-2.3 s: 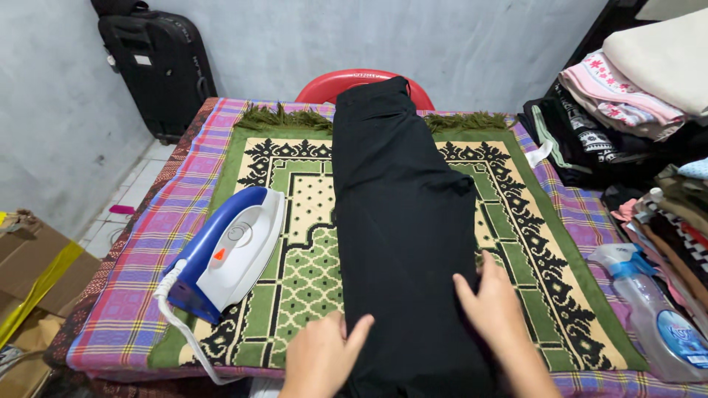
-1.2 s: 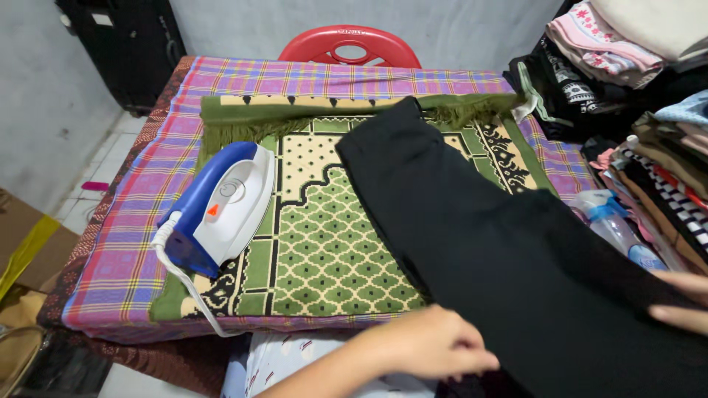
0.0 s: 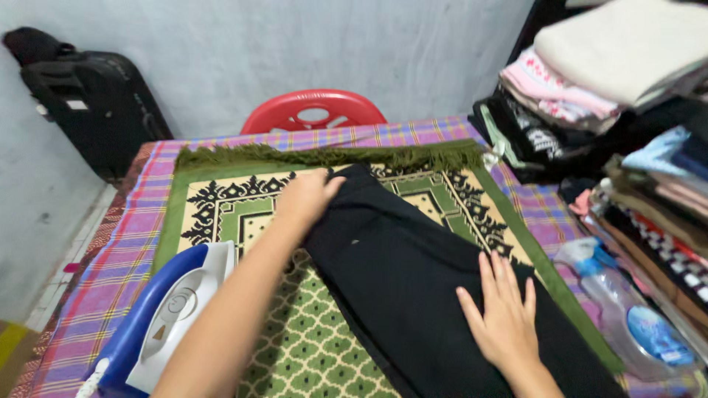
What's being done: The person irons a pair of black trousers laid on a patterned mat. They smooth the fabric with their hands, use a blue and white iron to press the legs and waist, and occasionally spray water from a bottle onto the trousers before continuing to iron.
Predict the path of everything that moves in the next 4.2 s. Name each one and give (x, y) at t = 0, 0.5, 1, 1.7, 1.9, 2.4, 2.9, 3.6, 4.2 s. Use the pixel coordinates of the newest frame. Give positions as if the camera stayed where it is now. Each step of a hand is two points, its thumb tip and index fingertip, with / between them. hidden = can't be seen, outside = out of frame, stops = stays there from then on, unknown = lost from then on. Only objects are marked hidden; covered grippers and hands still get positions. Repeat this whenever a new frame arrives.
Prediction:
black trousers: (431, 287) (429, 286) (430, 281) (444, 306) (434, 310) (400, 349) (404, 304) (403, 315) (408, 313)
left hand: (343, 182)/(325, 183) (370, 165)/(352, 173) (373, 175)/(357, 181) (366, 211)/(335, 190) (351, 217)/(319, 195) (279, 267)/(238, 254) (271, 206)/(229, 191) (314, 225)/(293, 198) (304, 230)/(283, 204)
right hand: (461, 293)/(487, 255) (504, 273)/(521, 252) (529, 260)/(532, 261) (585, 309)/(590, 308) (585, 363)/(600, 355) (554, 358)/(571, 345) (563, 303)/(581, 310) (476, 261)/(481, 266) (492, 257)/(500, 273)

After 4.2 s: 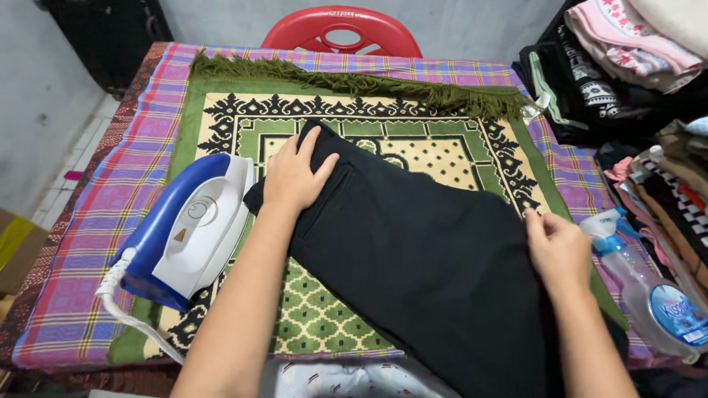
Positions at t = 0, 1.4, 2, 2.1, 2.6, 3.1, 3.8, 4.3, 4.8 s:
left hand: (335, 159)/(314, 128) (322, 158)/(300, 137) (372, 220)/(361, 182) (369, 218)/(361, 182) (365, 217)/(360, 184) (366, 216)/(361, 183) (417, 310)/(406, 273) (414, 301)/(408, 287) (412, 296)/(410, 288)
right hand: (528, 212)/(531, 229) (437, 384)/(448, 376) (456, 236)/(476, 200) (464, 236)/(491, 201) (483, 223)/(490, 194) (528, 174)/(549, 151) (460, 209)/(464, 186) stops

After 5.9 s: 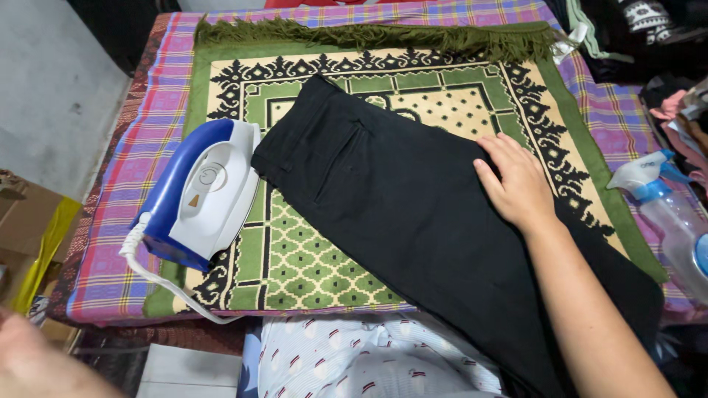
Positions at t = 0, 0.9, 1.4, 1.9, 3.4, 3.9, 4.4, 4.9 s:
black trousers: (437, 216) (435, 214) (434, 214) (433, 217) (469, 191) (467, 184) (450, 206) (450, 206)
blue and white iron: (201, 190) (201, 190) (201, 190) (201, 190) (412, 235) (436, 237) (448, 202) (457, 202)
left hand: (57, 234)/(60, 232) (420, 264)/(420, 250) (419, 258)/(421, 258) (103, 201)/(107, 196) (486, 230)/(455, 206) (496, 256)/(477, 221) (524, 199)/(497, 169) (534, 203)/(505, 173)
right hand: (478, 164)/(481, 141) (480, 163)/(483, 142) (479, 164)/(481, 141) (480, 165)/(484, 141) (515, 147)/(521, 143) (516, 147)/(521, 142) (556, 125)/(546, 122) (607, 120)/(581, 123)

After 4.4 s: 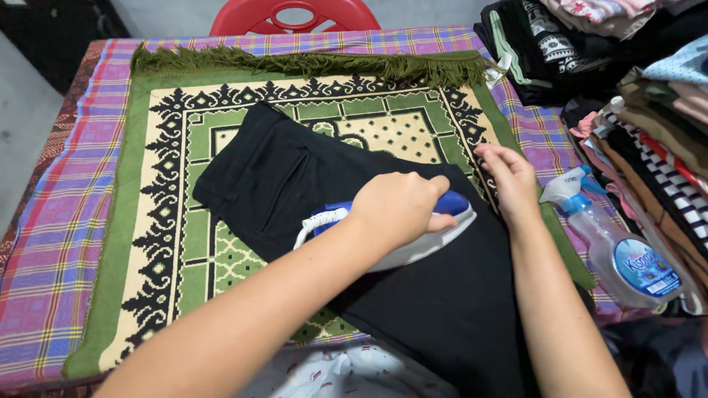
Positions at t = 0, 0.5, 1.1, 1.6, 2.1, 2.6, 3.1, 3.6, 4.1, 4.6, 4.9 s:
blue and white iron: (393, 230) (401, 229) (373, 247) (378, 213) (336, 219) (296, 225) (328, 223) (398, 313) (380, 289) (365, 236) (416, 269)
left hand: (457, 225)/(433, 197) (467, 228)/(440, 201) (431, 246)/(403, 220) (444, 206)/(420, 187) (397, 201)/(370, 183) (352, 209)/(319, 189) (383, 224)/(361, 193) (461, 371)/(440, 316) (434, 344)/(419, 295) (419, 261)/(388, 225) (478, 303)/(449, 261)
right hand: (488, 152)/(481, 149) (531, 147)/(510, 150) (554, 156)/(520, 158) (509, 156)/(498, 160) (447, 181)/(458, 175) (453, 176)/(461, 175) (450, 177)/(465, 177) (453, 173)/(464, 175) stops

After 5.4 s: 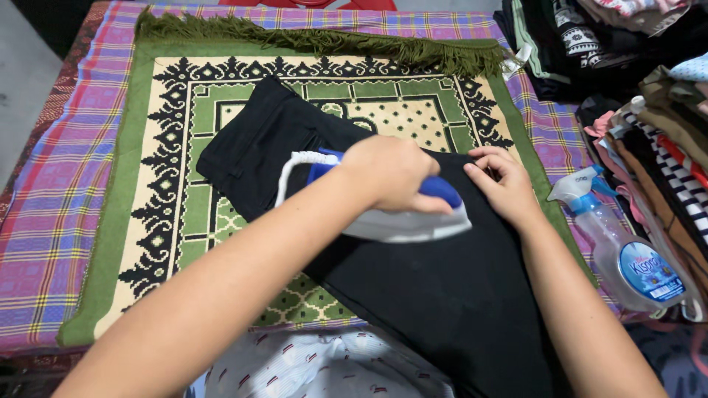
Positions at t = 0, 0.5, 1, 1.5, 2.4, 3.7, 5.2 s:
blue and white iron: (387, 201) (398, 199) (425, 232) (420, 224) (444, 223) (426, 202) (246, 227)
left hand: (450, 220)/(417, 188) (461, 218)/(429, 184) (484, 259)/(460, 221) (470, 255)/(447, 213) (471, 253)/(447, 215) (491, 213)/(462, 180) (357, 172)/(332, 161)
right hand: (469, 170)/(474, 176) (472, 172)/(473, 173) (484, 161)/(475, 167) (525, 234)/(527, 233) (550, 255)/(559, 255) (528, 236)/(536, 238) (399, 198)/(416, 157)

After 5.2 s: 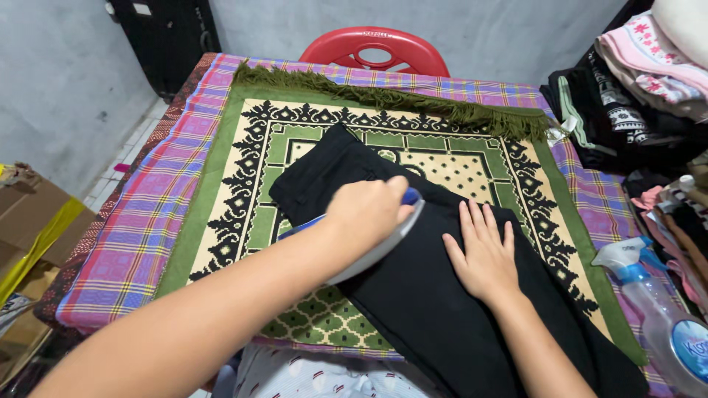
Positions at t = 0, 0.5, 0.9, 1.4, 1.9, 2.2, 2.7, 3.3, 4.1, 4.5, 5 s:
black trousers: (437, 260) (430, 251) (431, 246) (430, 255) (426, 252) (412, 251) (273, 255) (340, 214) (393, 203) (387, 195) (370, 209)
blue and white iron: (354, 234) (179, 270) (84, 225) (130, 210) (117, 222) stops
left hand: (414, 209)/(391, 197) (220, 228)/(204, 206) (178, 218)/(159, 194) (216, 241)/(215, 200) (343, 283)/(357, 310) (337, 233)/(379, 225) (203, 200)/(222, 174) (307, 57)/(311, 41) (372, 314)/(350, 275) (384, 342)/(407, 297) (337, 308)/(357, 266)
right hand: (446, 238)/(465, 202) (420, 265)/(429, 222) (351, 265)/(367, 213) (369, 354)/(375, 289) (486, 355)/(455, 313) (474, 365)/(438, 315) outside/(407, 381) (454, 343)/(420, 305) (475, 380)/(475, 341) (547, 311)/(518, 302) (487, 289)/(455, 294)

